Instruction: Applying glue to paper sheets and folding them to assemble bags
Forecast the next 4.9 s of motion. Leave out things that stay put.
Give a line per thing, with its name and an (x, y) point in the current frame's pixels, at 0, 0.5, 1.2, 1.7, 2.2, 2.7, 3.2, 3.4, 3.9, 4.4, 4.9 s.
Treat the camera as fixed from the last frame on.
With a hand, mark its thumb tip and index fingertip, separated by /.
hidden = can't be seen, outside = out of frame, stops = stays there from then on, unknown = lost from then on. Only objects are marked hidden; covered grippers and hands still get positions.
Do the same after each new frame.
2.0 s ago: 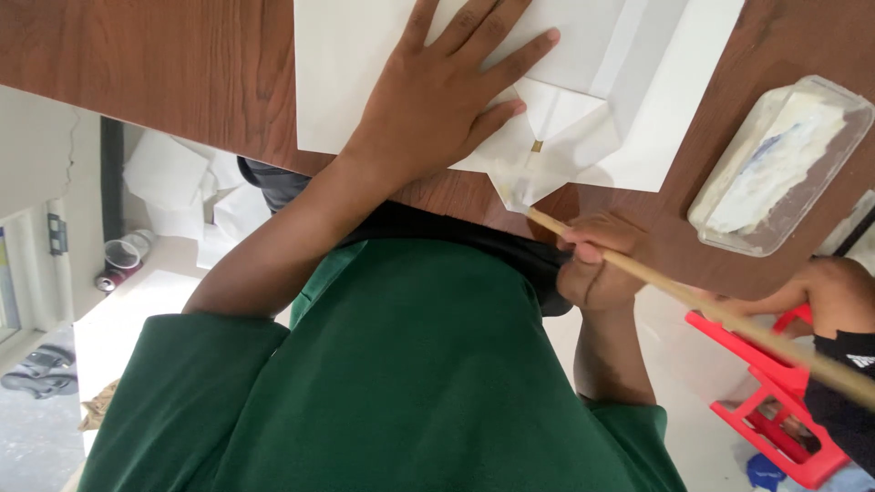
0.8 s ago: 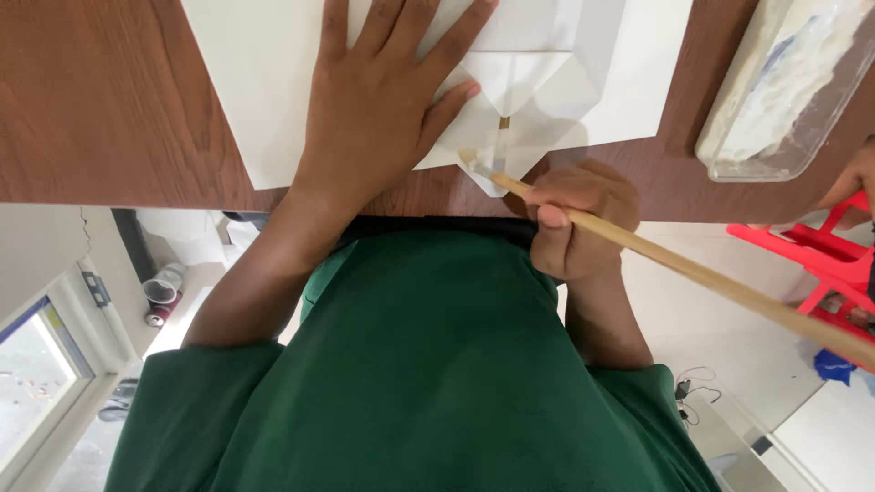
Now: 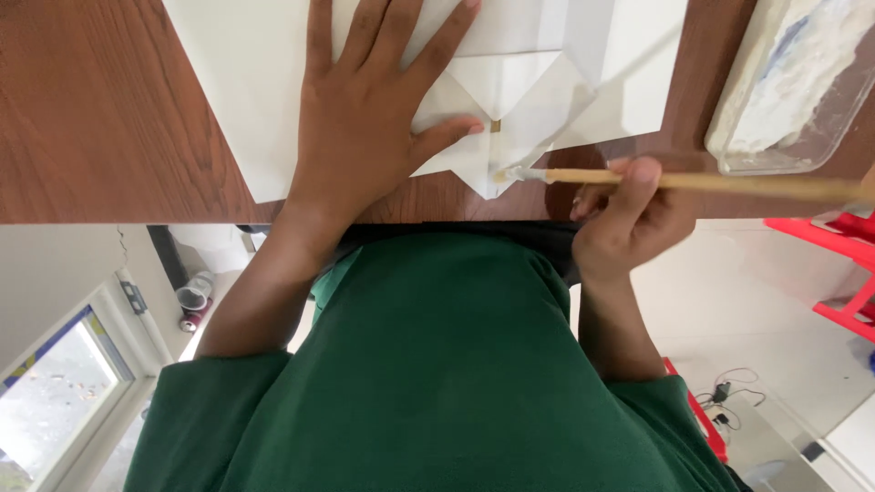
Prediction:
wooden glue brush: (677, 180) (659, 306) (611, 271) (647, 268) (698, 320) (646, 249) (634, 267) (634, 255) (682, 269) (783, 240) (778, 133)
white paper bag: (506, 25) (515, 0) (496, 16) (505, 10) outside (497, 4) outside outside (521, 8) outside outside
left hand: (497, 116)/outside (498, 116)/outside (455, 71)/outside (464, 75)/outside (468, 75)/outside (464, 66)/outside (470, 68)/outside (472, 69)/outside (473, 74)/outside (635, 187)/(665, 177) (750, 39)/(765, 49)
right hand: (652, 172)/(617, 177) (582, 267)/(570, 249) (550, 242)/(529, 214) (574, 248)/(556, 224) (635, 266)/(624, 259) (617, 245)/(593, 245) (582, 256)/(564, 246) (586, 243)/(568, 229) (608, 243)/(583, 232) (701, 213)/(706, 205) (823, 191)/(830, 202)

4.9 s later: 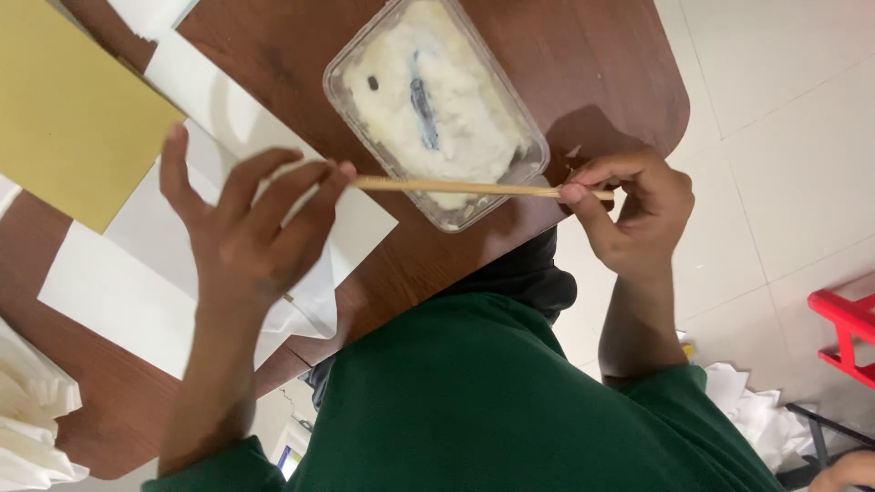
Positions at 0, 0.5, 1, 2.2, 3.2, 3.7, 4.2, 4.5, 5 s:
wooden glue brush: (444, 186) (442, 126) (420, 109) (448, 103) stops
white paper bag: (189, 246) (189, 246) (189, 246) (200, 278) (222, 258) (218, 254) (208, 256) (213, 264) (215, 265)
left hand: (347, 159)/(343, 172) (326, 52)/(343, 77) (297, 82)/(315, 93) (275, 357)/(243, 314) (265, 309)/(259, 307) (269, 322)/(250, 297) (255, 309)/(244, 308) (261, 306)/(237, 304) (279, 314)/(273, 311)
right hand: (563, 179)/(583, 181) (565, 155)/(585, 153) (584, 156)/(600, 134) (298, 331)/(299, 332) (288, 293)/(309, 288) (276, 286)/(277, 253) (274, 287)/(257, 244) (284, 283)/(282, 278) (318, 310)/(320, 301)

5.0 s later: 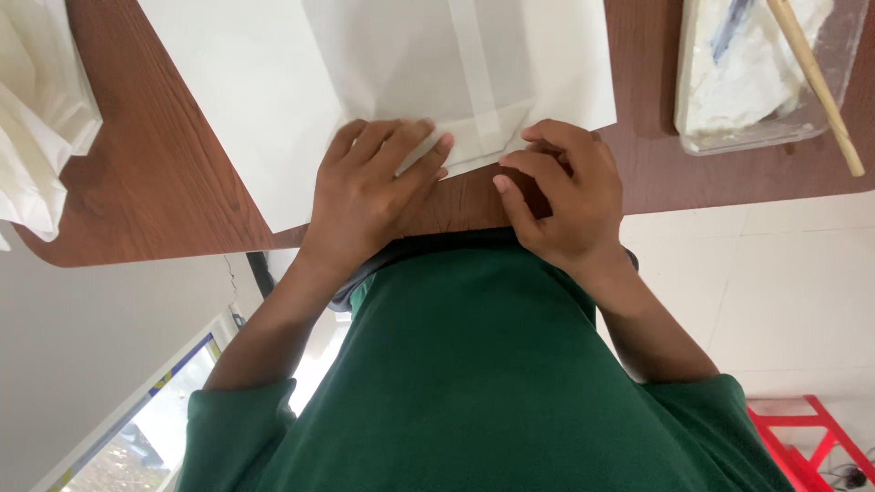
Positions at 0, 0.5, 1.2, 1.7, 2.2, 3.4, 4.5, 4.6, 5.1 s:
white paper bag: (421, 57) (414, 53) (340, 244) (835, 1) outside hidden hidden hidden hidden
yellow cardboard template: hidden hidden (141, 190) (96, 201) outside outside (418, 52) (411, 58) outside
left hand: (442, 155)/(443, 147) (423, 173)/(414, 157) (46, 277)/(46, 183) outside (382, 145)/(287, 54) (89, 214)/(113, 195) (328, 181)/(278, 125) (308, 158)/(267, 123) (291, 117)/(214, 29)
right hand: (501, 169)/(507, 160) (450, 216)/(457, 175) (456, 315)/(472, 291) (770, 149)/(808, 72) (564, 183)/(591, 168) (287, 103)/(327, 89) (507, 243)/(484, 215) (516, 248)/(490, 229) (524, 210)/(522, 207)

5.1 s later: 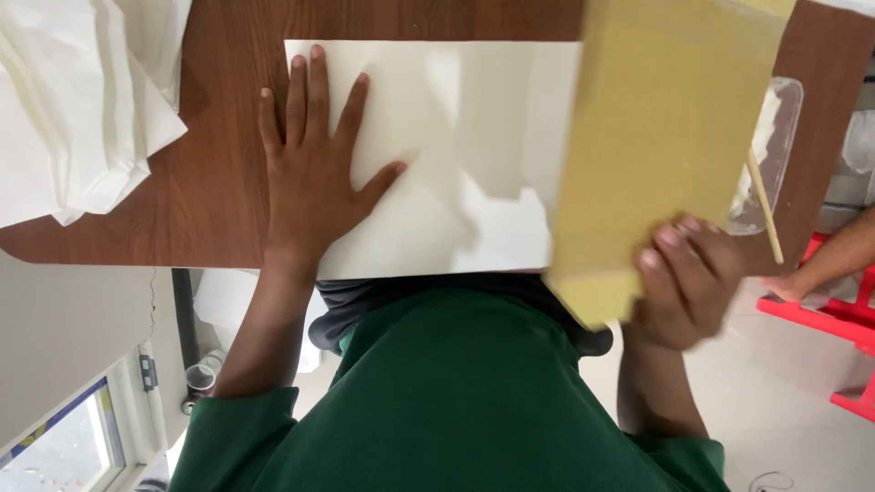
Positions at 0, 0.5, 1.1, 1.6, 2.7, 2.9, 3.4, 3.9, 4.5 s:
yellow cardboard template: (663, 109) (517, 21) (519, 22) (515, 23) (543, 24) (600, 29) outside outside (578, 1)
white paper sheet: (444, 157) (444, 157) (444, 157) (419, 158) (428, 151) (494, 158) (506, 166) stops
left hand: (409, 157)/(366, 73) (401, 134)/(353, 59) (382, 100)/(310, 25) (370, 95)/(307, 34) (411, 172)/(422, 100) (548, 166)/(572, 84) (531, 200)/(550, 137) (531, 222)/(555, 149) (529, 225)/(554, 147)
right hand: (641, 258)/(644, 255) (517, 228)/(526, 186) (525, 221)/(531, 184) (526, 219)/(525, 190) (522, 224)/(529, 192) (547, 219)/(547, 179) (591, 195)/(591, 152) (567, 196)/(575, 157) (554, 201)/(553, 172)

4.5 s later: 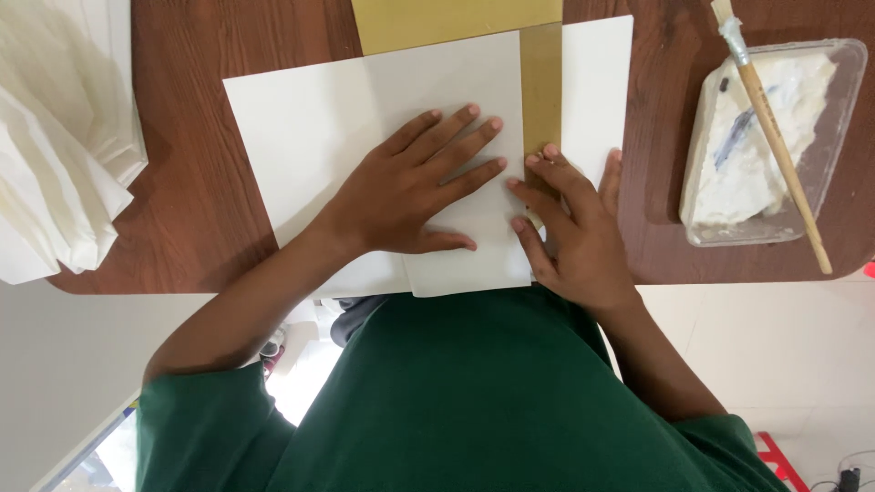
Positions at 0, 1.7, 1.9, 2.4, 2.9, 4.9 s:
yellow cardboard template: (461, 21) (532, 44) stops
right hand: (519, 216)/(512, 186) (436, 339)/(408, 307) (554, 258)/(548, 262) (581, 189)/(605, 139) (569, 205)/(601, 175) (514, 291)/(513, 245)

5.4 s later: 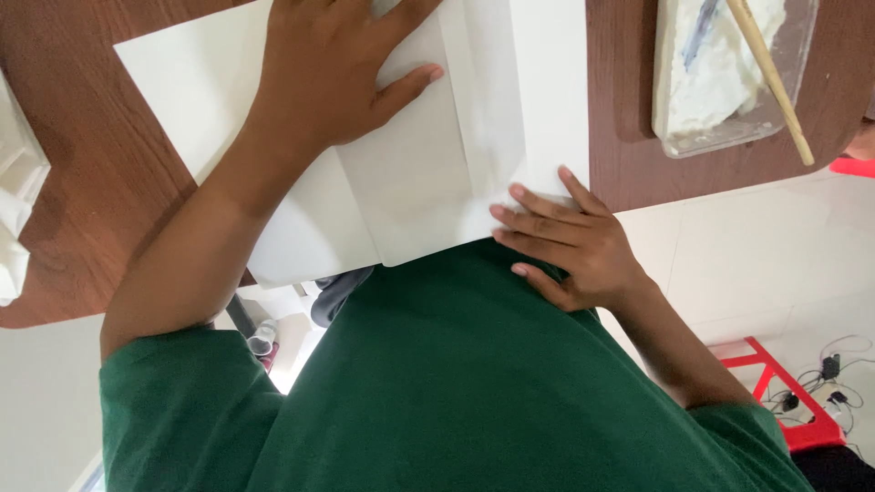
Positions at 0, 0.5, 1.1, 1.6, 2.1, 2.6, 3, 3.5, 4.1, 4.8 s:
white paper sheet: (431, 123) (427, 123) (419, 118) (409, 145) (396, 124) (371, 137) (340, 156) (270, 155) (290, 143) (291, 149)
right hand: (510, 260)/(494, 236) (579, 239)/(558, 195) (550, 157)/(582, 108) (573, 107)/(580, 136) (548, 143)/(571, 130) (456, 226)/(451, 196) (425, 235)/(410, 213) (425, 214)/(409, 153) (444, 188)/(430, 140) (446, 191)/(431, 141)

